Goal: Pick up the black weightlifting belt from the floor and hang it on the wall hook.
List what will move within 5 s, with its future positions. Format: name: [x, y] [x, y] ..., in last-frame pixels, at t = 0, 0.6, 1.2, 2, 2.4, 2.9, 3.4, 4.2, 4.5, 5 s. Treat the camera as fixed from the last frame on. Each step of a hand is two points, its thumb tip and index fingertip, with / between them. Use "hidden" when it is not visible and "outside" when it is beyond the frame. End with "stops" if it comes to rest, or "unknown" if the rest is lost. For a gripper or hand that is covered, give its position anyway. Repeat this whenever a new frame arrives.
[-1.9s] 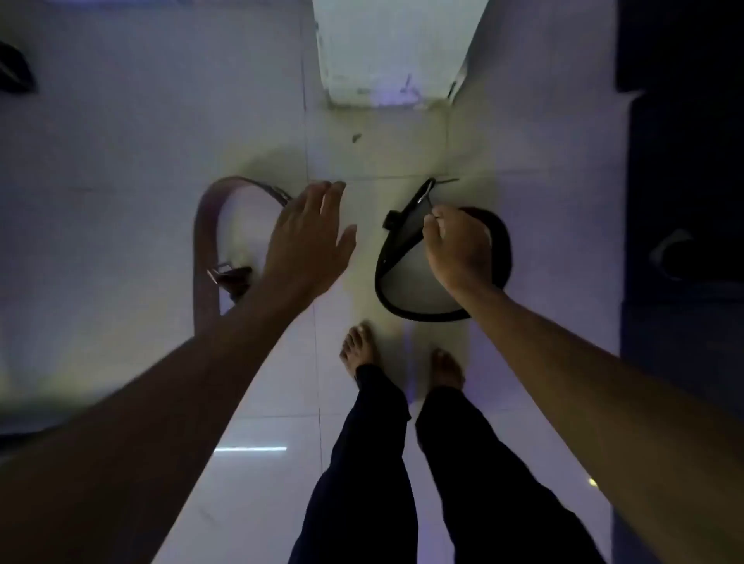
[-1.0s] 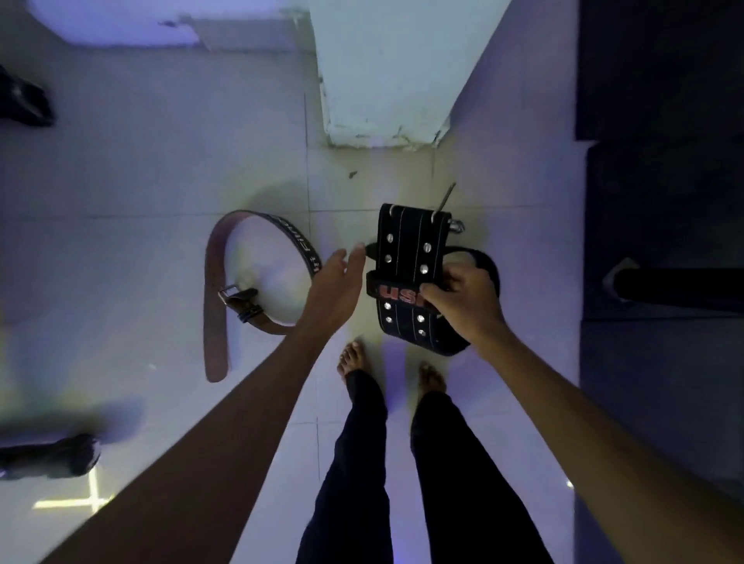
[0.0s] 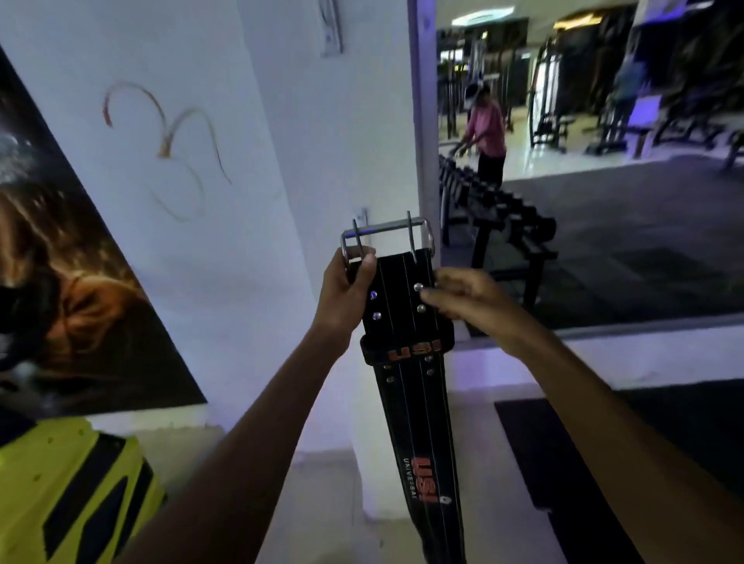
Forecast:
black USI weightlifting belt: [416, 407] [365, 234] [360, 219] [365, 239] [357, 224] [352, 220] [375, 234] [393, 258] [385, 260] [390, 214]
left hand: [372, 257]/[376, 257] outside outside outside outside outside [341, 190]/[349, 186] [388, 339]/[394, 339] [276, 145]/[319, 149] [327, 30]/outside
right hand: [423, 296]/[419, 290] [384, 111]/[390, 75] [375, 244]/[379, 230] [397, 357]/[410, 357] [415, 244]/[412, 243] outside outside outside [394, 30]/[412, 2] [391, 25]/outside

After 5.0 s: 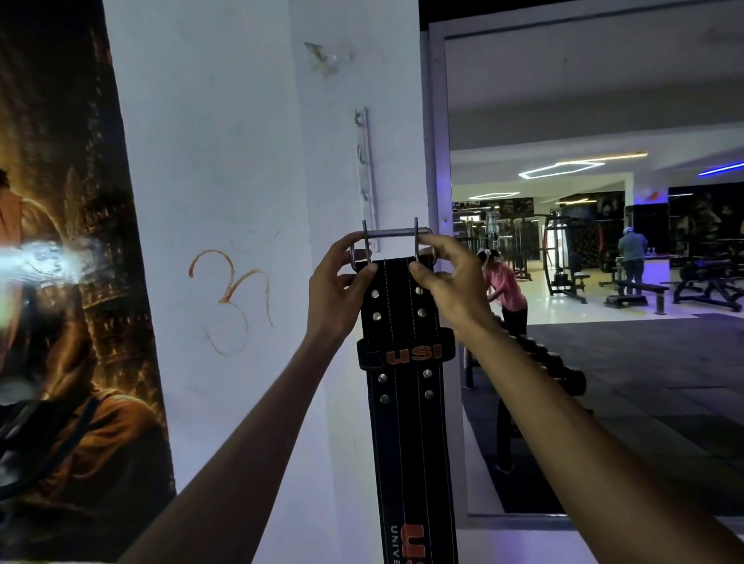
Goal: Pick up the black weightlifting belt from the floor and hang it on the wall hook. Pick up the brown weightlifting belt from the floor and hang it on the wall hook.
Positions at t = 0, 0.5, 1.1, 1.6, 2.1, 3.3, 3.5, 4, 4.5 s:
black USI weightlifting belt: [408, 401] [334, 335] [308, 286] [322, 287] [324, 287] [302, 418] stops
left hand: [371, 266]/[366, 239] [355, 261]/[352, 255] [344, 238]/[340, 235] [349, 247]/[337, 236] [350, 246]/[341, 231] [336, 269]/[331, 260] [329, 298]/[323, 285] outside outside
right hand: [414, 265]/[420, 239] [392, 253]/[391, 251] [373, 233]/[375, 232] [375, 241]/[380, 237] [380, 240]/[385, 236] [383, 284]/[381, 270] [365, 321]/[362, 307] outside outside

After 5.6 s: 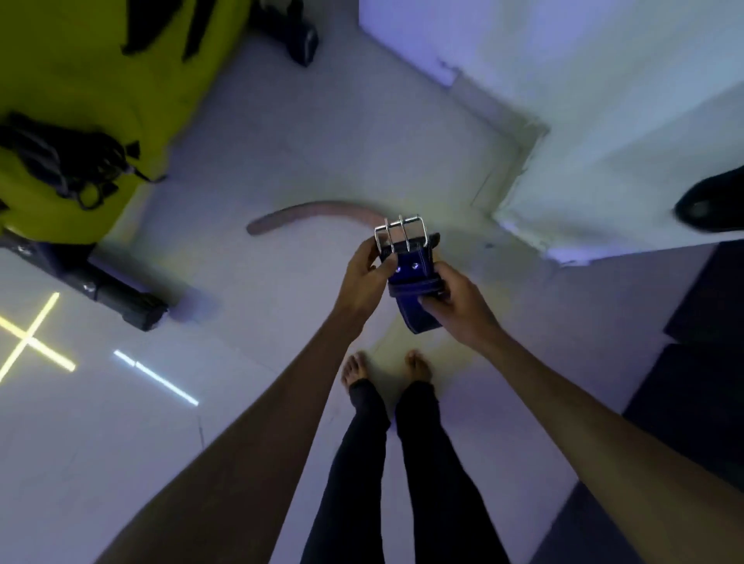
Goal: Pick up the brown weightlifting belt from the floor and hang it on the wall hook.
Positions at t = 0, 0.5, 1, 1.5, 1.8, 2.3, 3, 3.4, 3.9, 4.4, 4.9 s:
brown Rishi Fitness weightlifting belt: [409, 279] [596, 232] hidden hidden hidden hidden hidden hidden hidden hidden hidden

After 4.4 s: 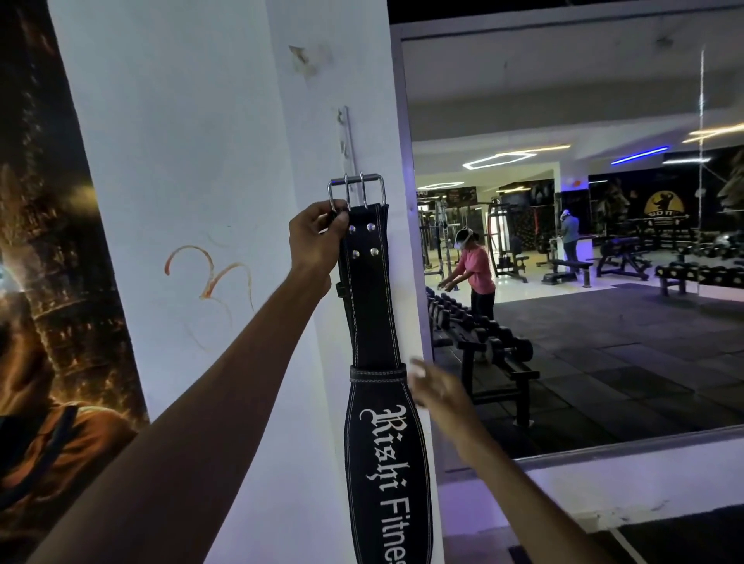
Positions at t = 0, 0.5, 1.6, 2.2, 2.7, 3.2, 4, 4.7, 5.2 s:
brown Rishi Fitness weightlifting belt: [379, 378] [395, 384] [399, 404] [410, 398] [390, 340] [365, 280] [359, 259] stops
left hand: [343, 222]/[348, 212] [362, 237]/[340, 222] [392, 429]/[380, 439] [354, 274]/[362, 274] [362, 216]/[339, 201] [342, 179]/[343, 166] [339, 158]/[328, 141] [343, 164]/[328, 151] [350, 156]/[337, 150]
right hand: [404, 376]/[407, 363] [378, 229]/[384, 215] [383, 245]/[388, 231] [396, 250]/[399, 238] [374, 209]/[392, 206] [351, 174]/[354, 169] [342, 155]/[348, 153] [344, 162]/[356, 154] [355, 151]/[364, 152]

